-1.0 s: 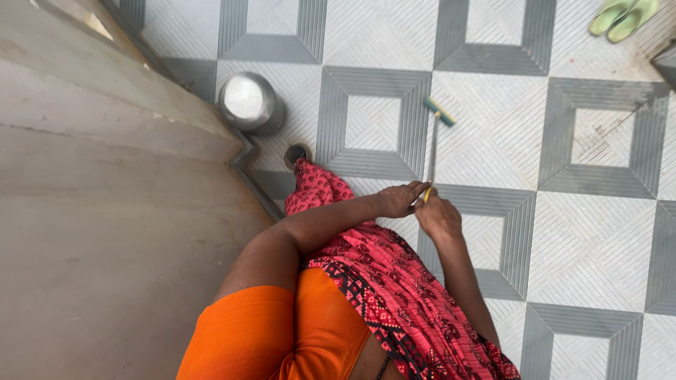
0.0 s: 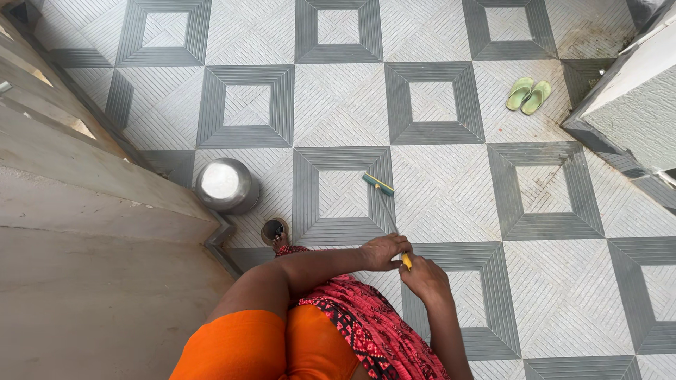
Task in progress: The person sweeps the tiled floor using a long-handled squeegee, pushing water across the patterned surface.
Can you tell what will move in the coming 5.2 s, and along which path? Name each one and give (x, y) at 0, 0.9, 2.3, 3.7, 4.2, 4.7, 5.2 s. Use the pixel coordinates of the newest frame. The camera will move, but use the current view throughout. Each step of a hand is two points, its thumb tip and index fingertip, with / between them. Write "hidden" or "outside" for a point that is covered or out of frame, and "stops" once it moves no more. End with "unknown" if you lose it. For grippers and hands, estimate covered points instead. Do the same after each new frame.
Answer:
green squeegee with long yellow-tipped handle: (389, 214) (373, 206) (387, 254) (386, 255) (388, 250) (387, 255) (387, 257)
left hand: (398, 266)/(408, 253) (385, 260)/(393, 243) (394, 287)/(405, 272) (400, 288)/(409, 273) (393, 288)/(404, 271) (395, 288)/(402, 273) (397, 294)/(404, 280)
right hand: (404, 267)/(409, 262) (385, 262)/(391, 250) (390, 292)/(402, 287) (392, 283)/(402, 286) (384, 295)/(395, 291) (397, 295)/(396, 290) (394, 300)/(396, 300)

